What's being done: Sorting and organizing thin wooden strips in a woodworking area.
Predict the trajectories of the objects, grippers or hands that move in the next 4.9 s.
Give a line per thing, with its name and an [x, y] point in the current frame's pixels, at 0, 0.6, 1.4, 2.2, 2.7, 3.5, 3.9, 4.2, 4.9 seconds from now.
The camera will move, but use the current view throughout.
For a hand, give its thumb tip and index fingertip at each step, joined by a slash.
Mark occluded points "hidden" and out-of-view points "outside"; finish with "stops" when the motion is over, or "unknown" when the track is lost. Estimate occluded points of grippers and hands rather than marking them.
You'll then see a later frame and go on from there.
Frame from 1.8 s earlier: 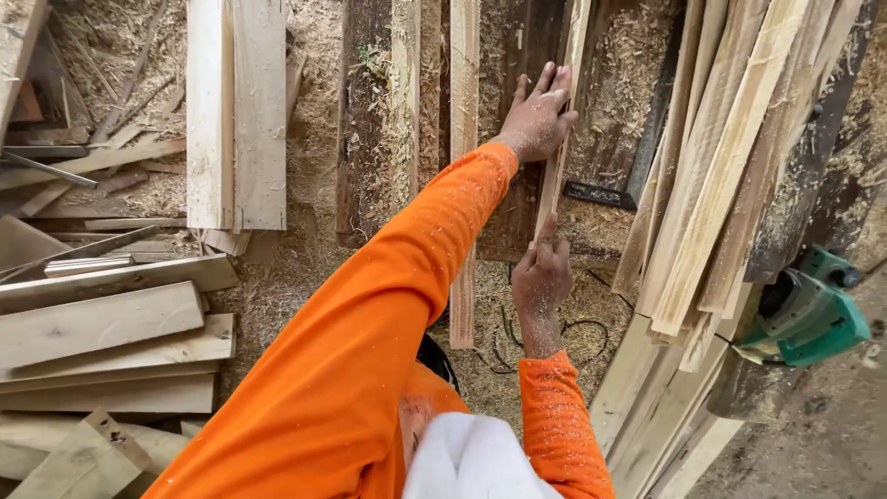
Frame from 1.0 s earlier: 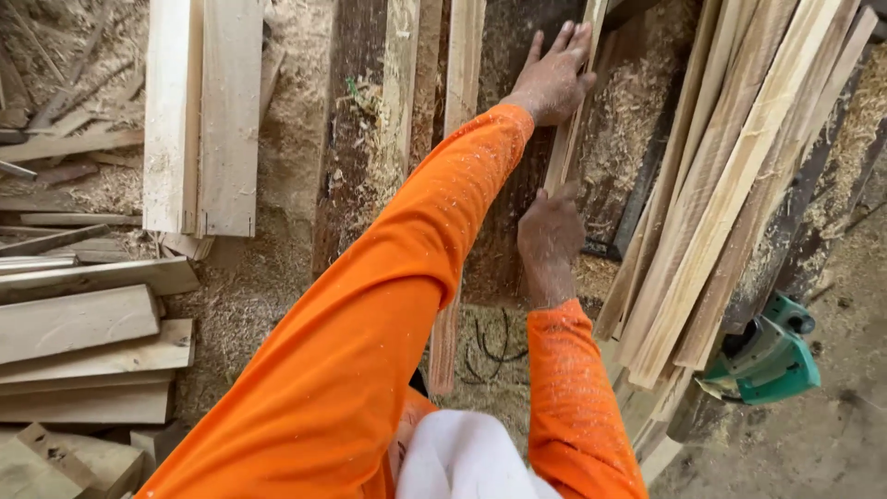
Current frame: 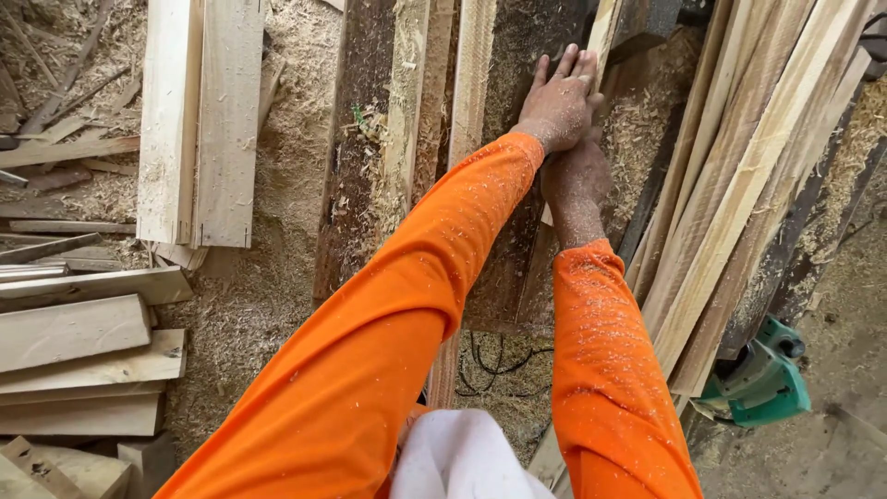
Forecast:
pale wooden strip: [596, 62] [600, 99] outside outside stops
wooden strip with one dark face: hidden hidden hidden hidden [481, 165] [509, 242] [500, 251] [494, 303] [509, 287]
left hand: [596, 93]/[591, 52] [544, 201]/[531, 170] [613, 435]/[597, 408] [441, 473]/[465, 439] [413, 363]/[397, 307] [530, 262]/[523, 219] [528, 271]/[516, 225] [516, 272]/[503, 238] [499, 287]/[495, 270]
right hand: [552, 141]/[588, 138] [563, 158]/[587, 156] [579, 485]/[569, 458] [464, 356]/[477, 358] [471, 392]/[476, 376] [511, 410]/[543, 401] [511, 416]/[537, 405] [509, 441]/[497, 429] [509, 458]/[512, 433]

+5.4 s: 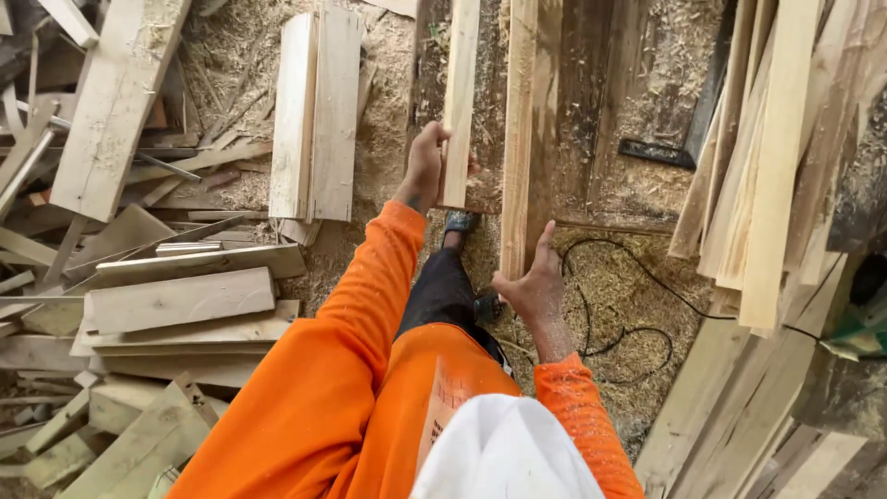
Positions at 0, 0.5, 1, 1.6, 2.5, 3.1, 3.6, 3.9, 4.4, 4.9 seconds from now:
light wooden strip: [460, 100] [470, 97] [589, 156] [608, 119] [624, 57] [630, 1] outside outside [623, 77] [882, 372]
left hand: [463, 127]/[471, 119] [447, 105]/[483, 119] [548, 244]/[549, 238] [614, 138]/[610, 98] [632, 45]/[627, 9] [639, 34]/outside [642, 6]/outside outside [586, 179]/[618, 151] [829, 368]/[886, 327]
right hand: [499, 266]/[562, 215] [484, 259]/[548, 210] [569, 267]/[565, 272] [574, 259]/[584, 265] [594, 174]/[599, 185] [607, 113]/[612, 128] [613, 70]/[622, 82] [619, 37]/[627, 49] [587, 260]/[592, 279] [715, 416]/[714, 366]

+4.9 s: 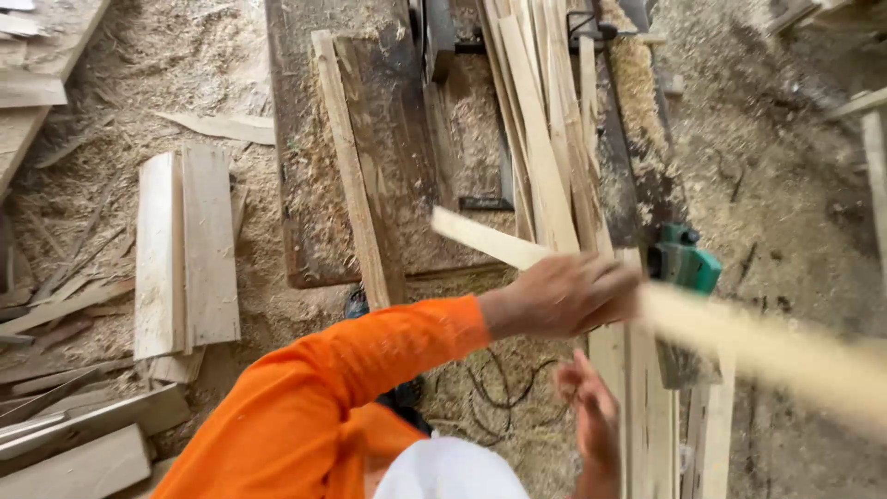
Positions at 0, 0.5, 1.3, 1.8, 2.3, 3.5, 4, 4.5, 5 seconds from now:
light wooden strip: [638, 298] [434, 212] [445, 190] [441, 161] [440, 137] [433, 92] [435, 113] [488, 275] [556, 258]
thin wood sliver: hidden hidden hidden hidden hidden hidden hidden [469, 265] [369, 293]
left hand: [617, 310]/[631, 272] [445, 212]/[447, 210] [449, 186]/[440, 167] [443, 141]/[432, 120] [438, 101]/[430, 84] [438, 93]/[425, 72] [437, 167]/[427, 161] [481, 297]/[479, 294] [376, 285]/[371, 272]
right hand: [590, 392]/[580, 357] [469, 362]/[477, 351] [454, 296]/[460, 290] [449, 244]/[455, 242] [445, 202]/[450, 201] [438, 146]/[443, 152] [445, 186]/[452, 202] [509, 389]/[492, 401] [569, 326]/[549, 338]

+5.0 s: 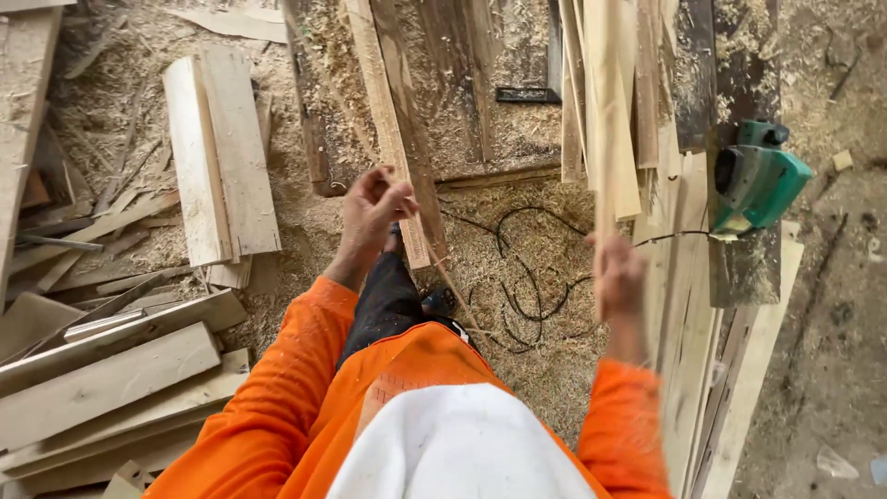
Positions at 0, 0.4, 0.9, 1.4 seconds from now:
light wooden strip: [607, 152] [619, 47] stops
thin wood sliver: [395, 194] [466, 139] hidden hidden
left hand: [402, 184]/[397, 171] [423, 188]/[418, 190] [452, 214]/[460, 203] [388, 183]/[370, 186]
right hand: [614, 231]/[589, 244] [645, 221]/[649, 221] [546, 301]/[545, 310] [496, 113]/[519, 78]

